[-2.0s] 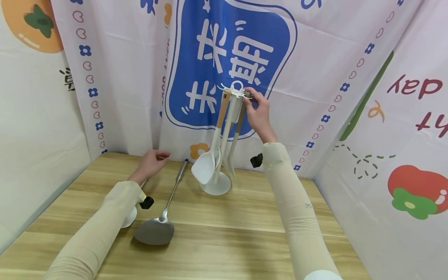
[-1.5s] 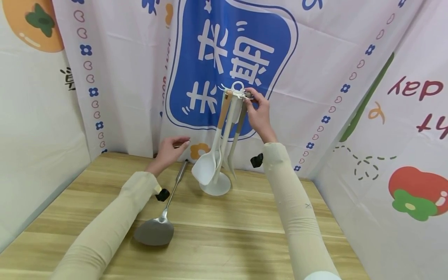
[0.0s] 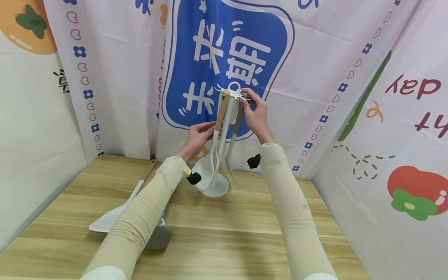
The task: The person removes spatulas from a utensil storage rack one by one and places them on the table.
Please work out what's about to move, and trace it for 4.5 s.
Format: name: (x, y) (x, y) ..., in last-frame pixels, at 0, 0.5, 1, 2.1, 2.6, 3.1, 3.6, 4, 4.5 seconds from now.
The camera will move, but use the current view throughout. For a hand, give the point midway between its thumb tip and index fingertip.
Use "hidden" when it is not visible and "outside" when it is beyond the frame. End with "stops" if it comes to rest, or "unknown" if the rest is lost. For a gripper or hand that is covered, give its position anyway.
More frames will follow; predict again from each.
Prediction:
pale spatula with mint green handle: (214, 140) (211, 139) (211, 139) (208, 136) (207, 136) (208, 136) (208, 136) (208, 133) (204, 131)
left hand: (209, 125) (207, 124) (208, 123) (204, 122) (204, 123) (205, 122) (205, 122) (204, 121) (197, 118)

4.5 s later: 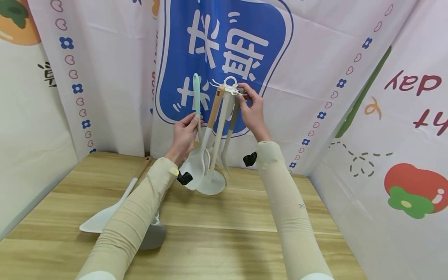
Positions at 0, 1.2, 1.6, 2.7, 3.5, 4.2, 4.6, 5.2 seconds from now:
pale spatula with mint green handle: (199, 128) (164, 122) (157, 126) (134, 132) (113, 136) (100, 143) (96, 146) (92, 150)
left hand: (192, 115) (157, 107) (151, 112) (126, 116) (105, 121) (92, 126) (88, 130) (87, 137)

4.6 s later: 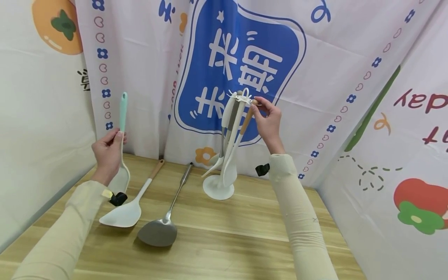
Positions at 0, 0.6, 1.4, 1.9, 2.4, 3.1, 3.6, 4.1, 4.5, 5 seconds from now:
pale spatula with mint green handle: (121, 145) (114, 151) (109, 157) (115, 158) (115, 166) (113, 172) (110, 179) stops
left hand: (116, 130) (114, 137) (109, 145) (114, 150) (115, 161) (114, 166) (113, 172) stops

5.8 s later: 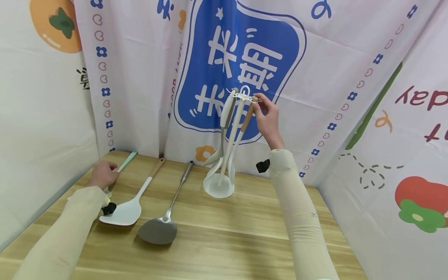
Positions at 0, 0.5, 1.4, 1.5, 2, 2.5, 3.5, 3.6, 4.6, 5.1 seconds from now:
white spatula with wooden handle: (237, 145) (237, 145) (237, 145) (240, 143) (241, 141) (241, 141) (245, 140) (245, 139) (255, 146) (260, 155)
left hand: (112, 168) (147, 139) (219, 96) (221, 96) (229, 96) stops
right hand: (248, 100) (248, 99) (247, 106) (246, 108) (243, 110) (243, 110) (244, 109) (245, 108) (256, 111) (261, 120)

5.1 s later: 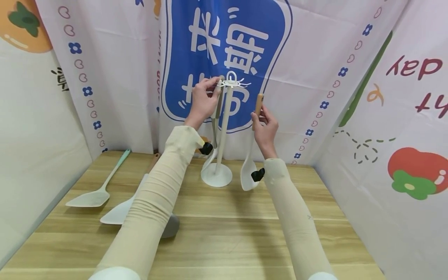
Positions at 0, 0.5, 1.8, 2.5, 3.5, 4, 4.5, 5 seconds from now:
white spatula with wooden handle: (252, 143) (256, 155) (258, 179) (257, 184) (256, 186) (257, 186) stops
right hand: (251, 108) (254, 117) (250, 139) (250, 147) (249, 153) (250, 155) (249, 157) (248, 165)

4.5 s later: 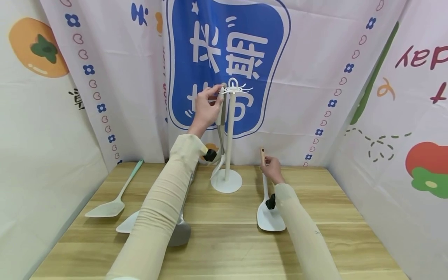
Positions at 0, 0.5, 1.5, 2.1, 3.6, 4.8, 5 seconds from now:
right hand: (257, 161) (257, 169) (256, 177) (258, 175) (259, 157) (247, 120) (248, 111)

